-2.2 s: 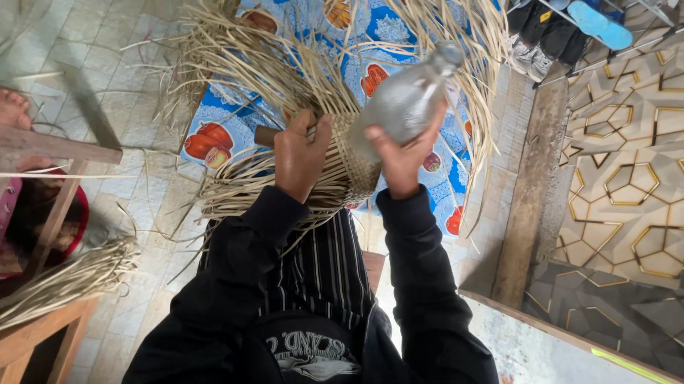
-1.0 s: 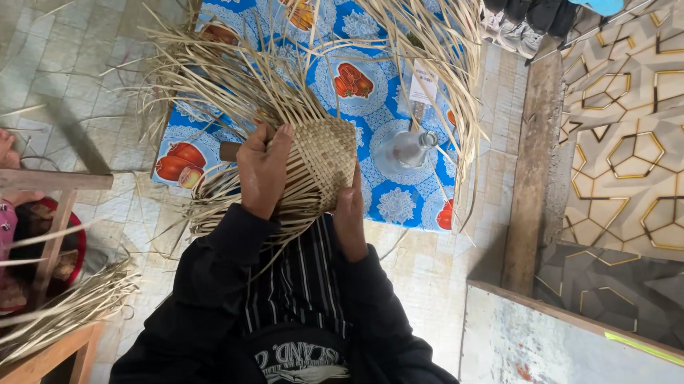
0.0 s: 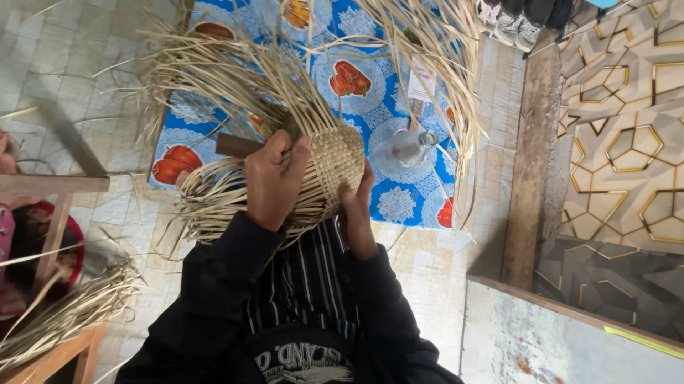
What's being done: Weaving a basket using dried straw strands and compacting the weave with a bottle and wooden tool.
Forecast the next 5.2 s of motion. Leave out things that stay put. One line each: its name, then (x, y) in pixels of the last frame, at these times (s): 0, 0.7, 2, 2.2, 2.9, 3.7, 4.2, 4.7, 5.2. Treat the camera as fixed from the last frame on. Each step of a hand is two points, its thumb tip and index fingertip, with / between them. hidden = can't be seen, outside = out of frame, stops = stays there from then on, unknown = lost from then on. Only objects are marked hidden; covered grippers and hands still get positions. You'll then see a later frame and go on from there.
clear glass bottle: (408, 146) (408, 146) (414, 151) (407, 205) (401, 193) (374, 92) (361, 101) (363, 158) (381, 187)
partly woven straw basket: (325, 166) (317, 172) (322, 171) (322, 170) (322, 167) (318, 171) (312, 171) (308, 169) (318, 166)
left hand: (300, 136)/(287, 168) (291, 142)/(285, 146) (292, 138)/(296, 152) (293, 137)/(295, 146) (297, 136)/(296, 144) (293, 133)/(296, 143) (290, 134)/(289, 131) (285, 133)/(283, 126) (284, 136)/(287, 132)
right hand: (343, 180)/(363, 155) (326, 181)/(332, 144) (376, 156)/(446, 141) (383, 187)/(443, 200) (359, 197)/(445, 178) (339, 103)/(409, 70) (316, 122)/(405, 85) (317, 172)/(405, 147) (335, 198)/(429, 175)

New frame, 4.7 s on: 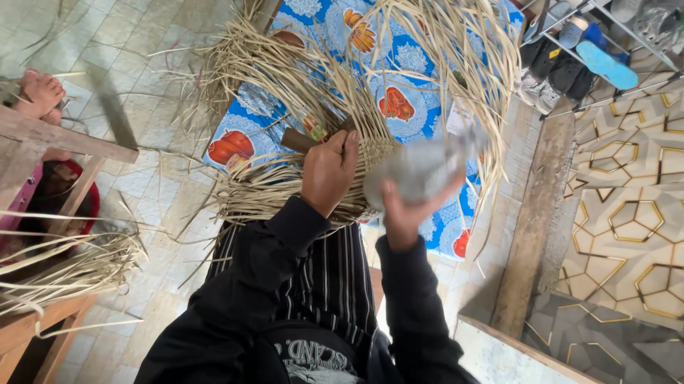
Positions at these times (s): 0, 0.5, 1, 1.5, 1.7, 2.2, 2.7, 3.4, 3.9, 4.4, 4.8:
clear glass bottle: (422, 171) (431, 199) (487, 135) (442, 102) (465, 135) (461, 142) (456, 147) (436, 184) (423, 210) (431, 184) (410, 104)
left hand: (353, 137)/(347, 131) (350, 139)/(349, 137) (357, 136)/(351, 156) (352, 141)/(352, 154) (355, 142)/(353, 164) (353, 142)/(350, 164) (353, 141)/(350, 161) (354, 140)/(354, 146) (350, 135)/(351, 150) (349, 138)/(345, 135) (344, 136)/(347, 134)
right hand: (378, 175)/(463, 167) (388, 202)/(478, 196) (477, 123)/(525, 136) (425, 98)/(463, 95) (441, 125)/(498, 132) (431, 136)/(500, 140) (420, 148)/(497, 143) (399, 165)/(484, 160) (381, 216)/(464, 193) (396, 190)/(485, 182) (368, 120)/(441, 87)

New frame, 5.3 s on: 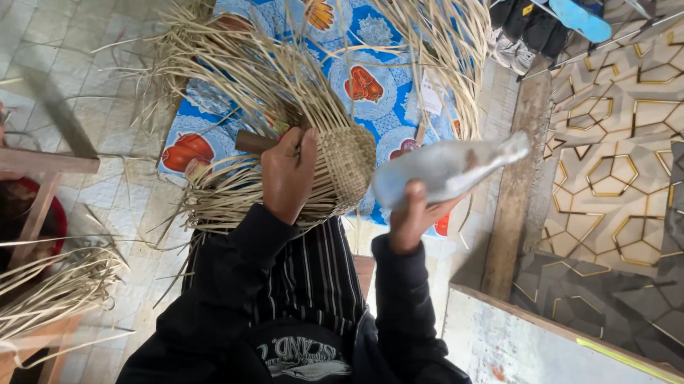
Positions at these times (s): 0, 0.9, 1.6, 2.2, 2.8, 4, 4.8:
clear glass bottle: (444, 171) (424, 135) (393, 80) (386, 81) (380, 98) (405, 89) (403, 82)
left hand: (305, 133)/(309, 160) (309, 135)/(311, 163) (310, 132)/(312, 153) (311, 131)/(315, 146) (310, 131)/(308, 126) (315, 134)/(312, 160) (311, 132)/(312, 160)
right hand: (411, 173)/(481, 161) (386, 139)/(461, 126) (363, 85)/(423, 65) (346, 88)/(421, 63) (335, 112)/(425, 84) (375, 83)/(444, 77) (385, 75)/(439, 77)

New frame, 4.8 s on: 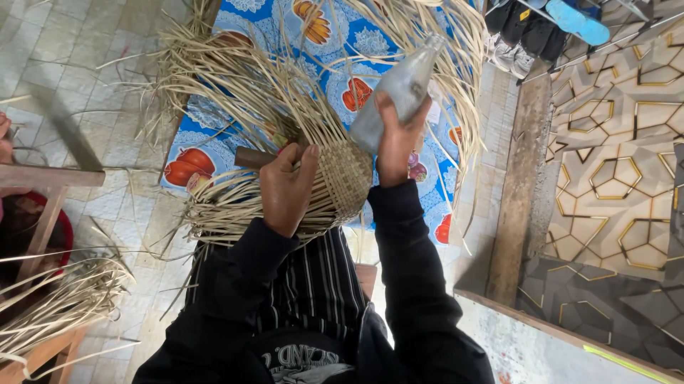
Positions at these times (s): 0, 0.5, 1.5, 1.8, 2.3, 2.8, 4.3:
clear glass bottle: (398, 96) (396, 95) (444, 176) (430, 228) (419, 165) (411, 214) (376, 123)
left hand: (308, 147)/(310, 174) (310, 150)/(306, 182) (307, 146)/(305, 178) (307, 145)/(304, 177) (309, 147)/(308, 174) (308, 146)/(307, 174) (310, 149)/(306, 144)
right hand: (379, 90)/(434, 90) (374, 89)/(431, 83) (432, 175)/(477, 179) (401, 239)/(456, 208) (385, 161)/(469, 156) (381, 223)/(458, 205) (339, 134)/(413, 101)

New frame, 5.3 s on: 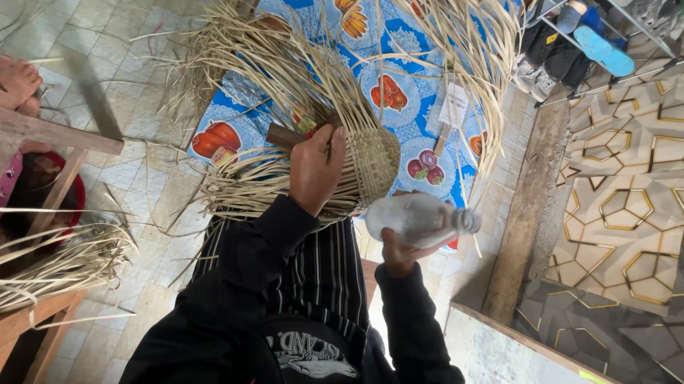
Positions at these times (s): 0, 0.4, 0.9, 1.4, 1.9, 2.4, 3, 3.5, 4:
clear glass bottle: (415, 220) (417, 135) (419, 100) (446, 132) (466, 121) (458, 127) (455, 167) (435, 113) (442, 134)
left hand: (338, 136)/(333, 128) (332, 131)/(337, 137) (346, 138)/(331, 157) (340, 132)/(334, 159) (337, 133)/(334, 161) (337, 131)/(334, 159) (337, 130)/(333, 159) (333, 132)/(336, 145) (337, 132)/(338, 151)
right hand: (386, 236)/(459, 213) (382, 129)/(468, 121) (393, 110)/(447, 85) (419, 142)/(491, 132) (460, 107)/(505, 115) (433, 112)/(498, 128) (424, 151)/(501, 161) (406, 111)/(484, 106) (404, 137)/(489, 132)

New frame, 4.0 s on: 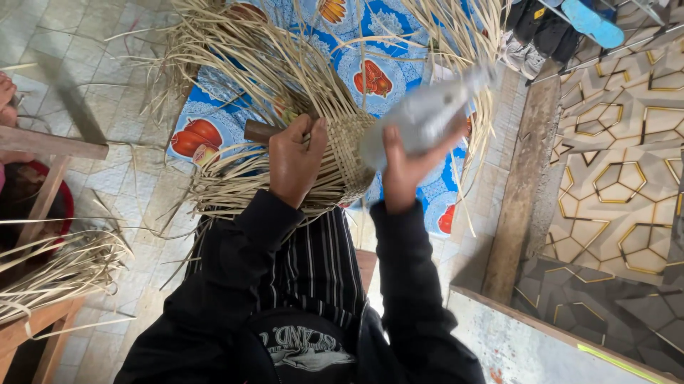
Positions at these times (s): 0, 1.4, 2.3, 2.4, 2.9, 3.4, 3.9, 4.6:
clear glass bottle: (423, 117) (383, 101) (414, 167) (404, 201) (389, 82) (425, 116) (449, 154) (423, 90)
right hand: (384, 122)/(471, 112) (336, 120)/(424, 86) (370, 172)/(453, 152) (366, 210)/(452, 194) (351, 96)/(428, 67) (391, 127)/(470, 118) (440, 145)/(475, 146) (397, 85)/(452, 74)

